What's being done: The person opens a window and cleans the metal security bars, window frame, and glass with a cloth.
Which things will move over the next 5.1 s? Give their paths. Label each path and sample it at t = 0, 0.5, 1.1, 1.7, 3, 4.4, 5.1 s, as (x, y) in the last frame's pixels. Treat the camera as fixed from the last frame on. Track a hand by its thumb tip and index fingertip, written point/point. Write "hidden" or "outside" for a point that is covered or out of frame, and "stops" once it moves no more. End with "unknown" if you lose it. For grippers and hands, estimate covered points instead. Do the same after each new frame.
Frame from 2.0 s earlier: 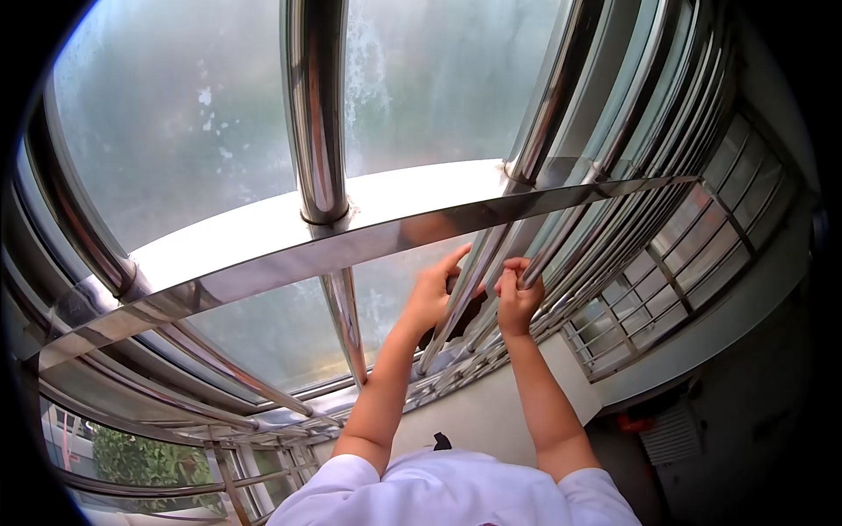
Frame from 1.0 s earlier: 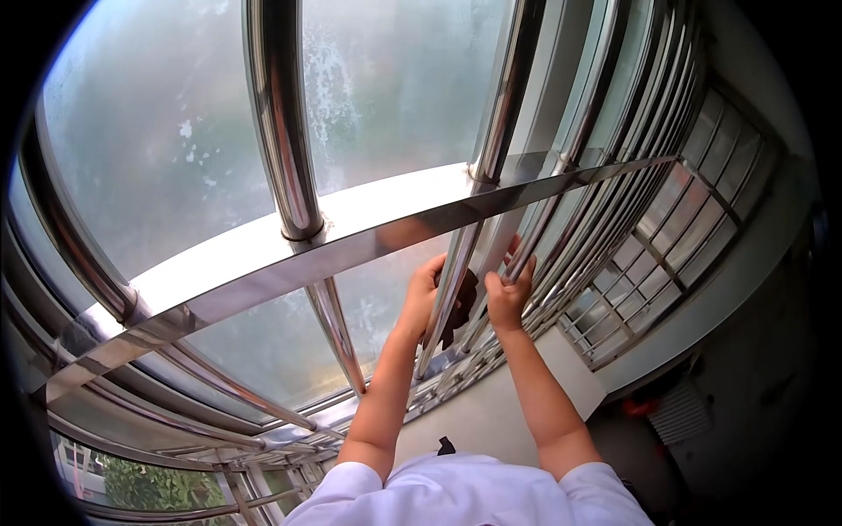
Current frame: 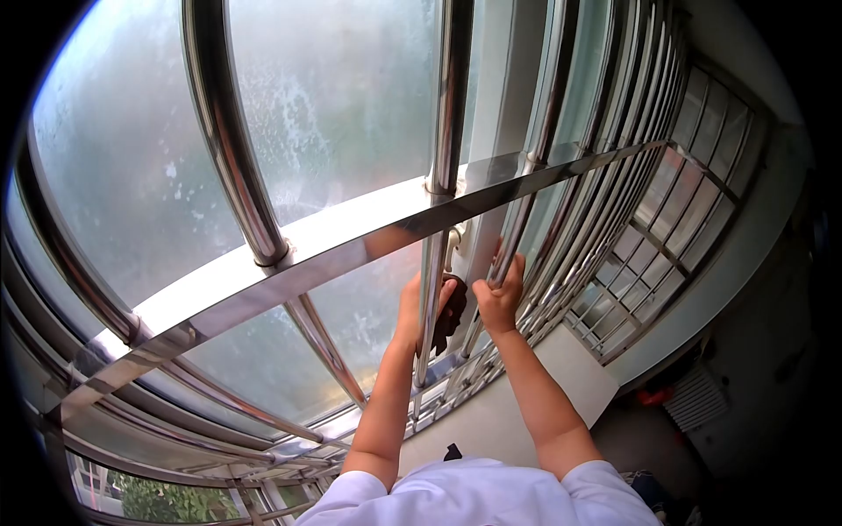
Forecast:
dark brown cloth: (450, 310) (449, 310) (440, 305) (453, 315) (438, 315) (458, 255) (446, 271)
cream window latch handle: (453, 245) (453, 245) (453, 245) (453, 245) (453, 245) (463, 223) (434, 214)
left hand: (453, 283)/(444, 264) (454, 283)/(444, 263) (447, 282)/(439, 265) (457, 284)/(454, 274) (433, 279)/(423, 261) (455, 258)/(445, 213) (433, 253)/(426, 218)

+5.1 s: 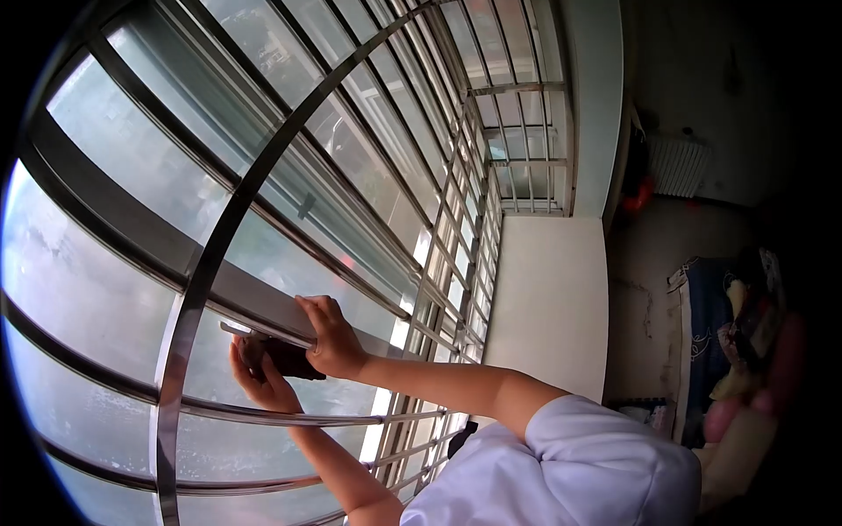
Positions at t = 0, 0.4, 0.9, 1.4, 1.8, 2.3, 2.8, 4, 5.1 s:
dark brown cloth: (282, 358) (305, 371) (305, 371) (312, 368) (355, 439) (421, 386) (392, 359) (407, 303) (429, 247)
left hand: (260, 356)/(229, 344) (286, 363)/(255, 350) (301, 361)/(272, 342) (310, 367)/(295, 348) (344, 457)/(342, 447) (390, 427)/(376, 418) (281, 408)/(279, 406) (287, 404)/(275, 404) (286, 407)/(272, 411)
right hand: (317, 339)/(299, 297) (313, 338)/(302, 294) (309, 338)/(303, 293) (310, 341)/(302, 295) (425, 411)/(404, 399) (426, 384)/(411, 371) (399, 368)/(382, 352) (414, 311)/(396, 299) (431, 240)/(417, 222)

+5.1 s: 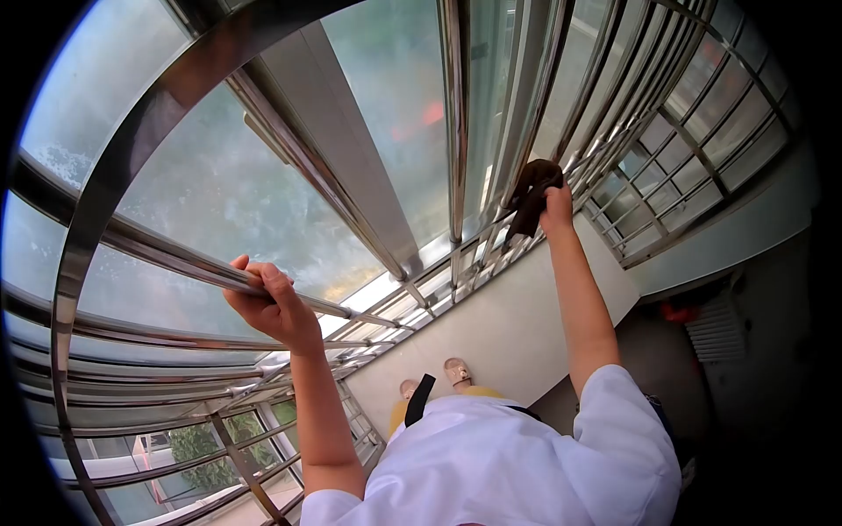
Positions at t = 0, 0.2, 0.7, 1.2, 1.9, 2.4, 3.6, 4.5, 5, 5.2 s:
dark brown cloth: (531, 195) (516, 215) (510, 219) (520, 197) (521, 189) (518, 193) (560, 172) (539, 172) stops
left hand: (265, 267)/(244, 258) (268, 264)/(246, 256) (276, 284)/(240, 272) (490, 208)/(494, 186) (488, 207)/(487, 197) (491, 213)/(491, 205) (541, 191)/(532, 163) (535, 204)/(537, 198) stops
right hand: (540, 192)/(541, 164) (530, 206)/(516, 181) (515, 204)/(517, 181) (533, 201)/(511, 185) (541, 200)/(532, 180) (539, 199)/(527, 192) (571, 165)/(552, 154) (546, 163)/(542, 159) (554, 167)/(545, 160) (554, 170)/(546, 164)

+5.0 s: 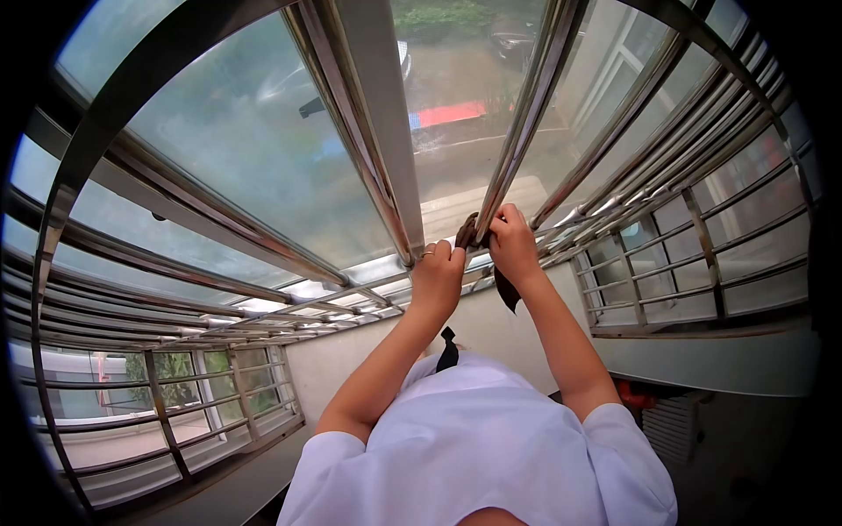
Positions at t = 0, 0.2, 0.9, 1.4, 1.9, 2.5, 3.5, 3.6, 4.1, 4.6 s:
dark brown cloth: (475, 237) (473, 238) (559, 222) (547, 233) (534, 226) (603, 260) (577, 209) (578, 210) (578, 208) (629, 246)
left hand: (451, 264)/(457, 258) (449, 264)/(456, 256) (511, 291)/(518, 260) (519, 225)/(525, 204) (516, 253)/(519, 240) (550, 263)/(560, 248) (571, 231)/(571, 227) (571, 232)/(571, 227) (571, 231)/(573, 228) (588, 244)/(590, 231)
right hand: (493, 232)/(482, 221) (491, 237)/(481, 227) (571, 226)/(571, 203) (551, 223)/(540, 203) (541, 215)/(533, 206) (614, 236)/(604, 227) (583, 199)/(575, 193) (584, 201)/(575, 195) (588, 202)/(581, 194) (638, 234)/(631, 223)

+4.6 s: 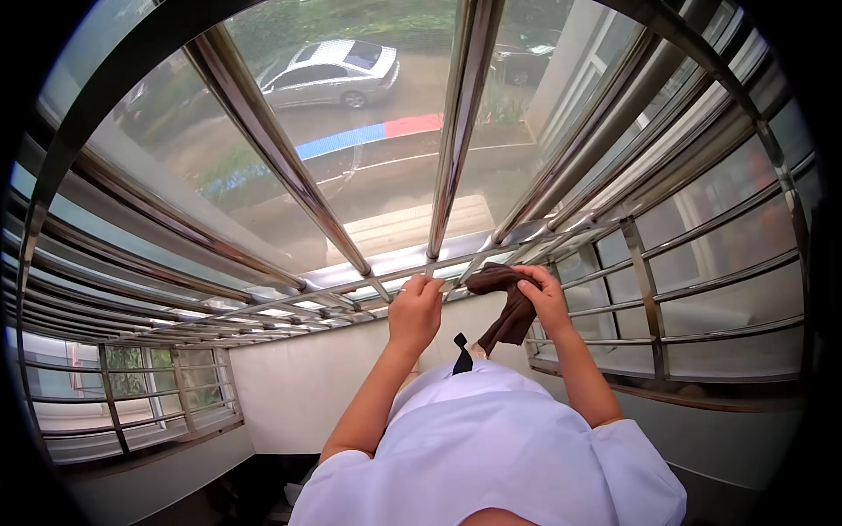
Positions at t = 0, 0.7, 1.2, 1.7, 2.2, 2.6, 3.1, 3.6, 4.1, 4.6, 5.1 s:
dark brown cloth: (504, 297) (512, 239) (508, 236) (509, 234) (498, 237) (514, 239) (532, 256) (566, 228) stops
left hand: (438, 293)/(440, 279) (491, 245)/(479, 206) (492, 214)/(480, 206) (501, 211)/(494, 218) (478, 258)/(477, 256) (482, 230)/(488, 225) (495, 271)/(497, 247) (542, 242)/(542, 212) (545, 208)/(539, 202) (538, 236)/(540, 232) (534, 232)/(534, 230)
right hand: (519, 282)/(513, 267) (506, 203)/(504, 202) (506, 196)/(519, 204) (507, 209)/(514, 202) (506, 226)/(494, 220) (526, 248)/(516, 238) (552, 264)/(541, 251) (574, 215)/(570, 201) (572, 215)/(567, 198) (570, 223)/(565, 210) (572, 238)/(565, 225)

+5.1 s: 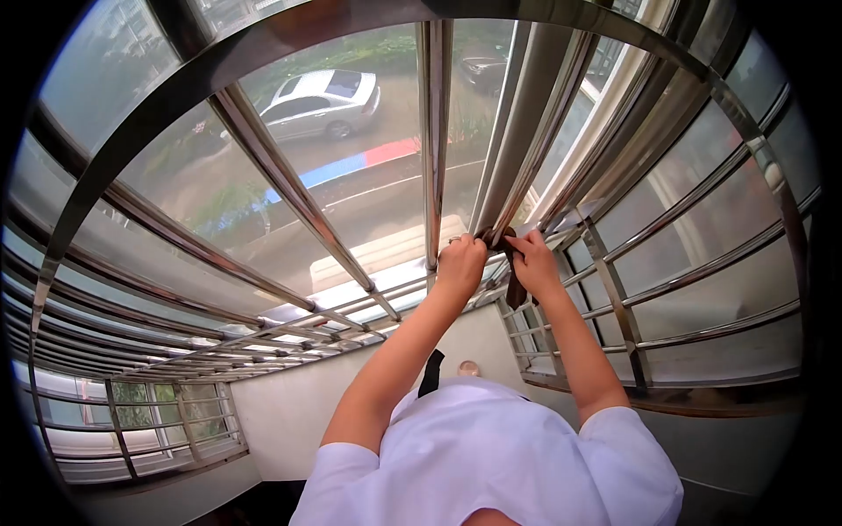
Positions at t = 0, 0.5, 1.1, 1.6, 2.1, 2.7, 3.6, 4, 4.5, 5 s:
dark brown cloth: (503, 250) (497, 249) (503, 253) (552, 286) (550, 237) (556, 232) (540, 233) (558, 290) (550, 252) (588, 242)
left hand: (472, 253)/(472, 251) (474, 269)/(477, 259) (482, 284)/(482, 280) (516, 282)/(520, 270) (528, 247)/(526, 216) (532, 227)/(535, 217) (528, 259)/(528, 260) (529, 297)/(527, 286) (528, 295)/(525, 287) (585, 237)/(581, 222)
right hand: (516, 253)/(507, 240) (513, 245)/(505, 233) (497, 266)/(502, 251) (577, 268)/(572, 256) (563, 210)/(556, 211) (558, 224)/(558, 211) (554, 220)/(547, 211) (568, 275)/(566, 268) (547, 261)/(546, 246) (580, 262)/(588, 241)

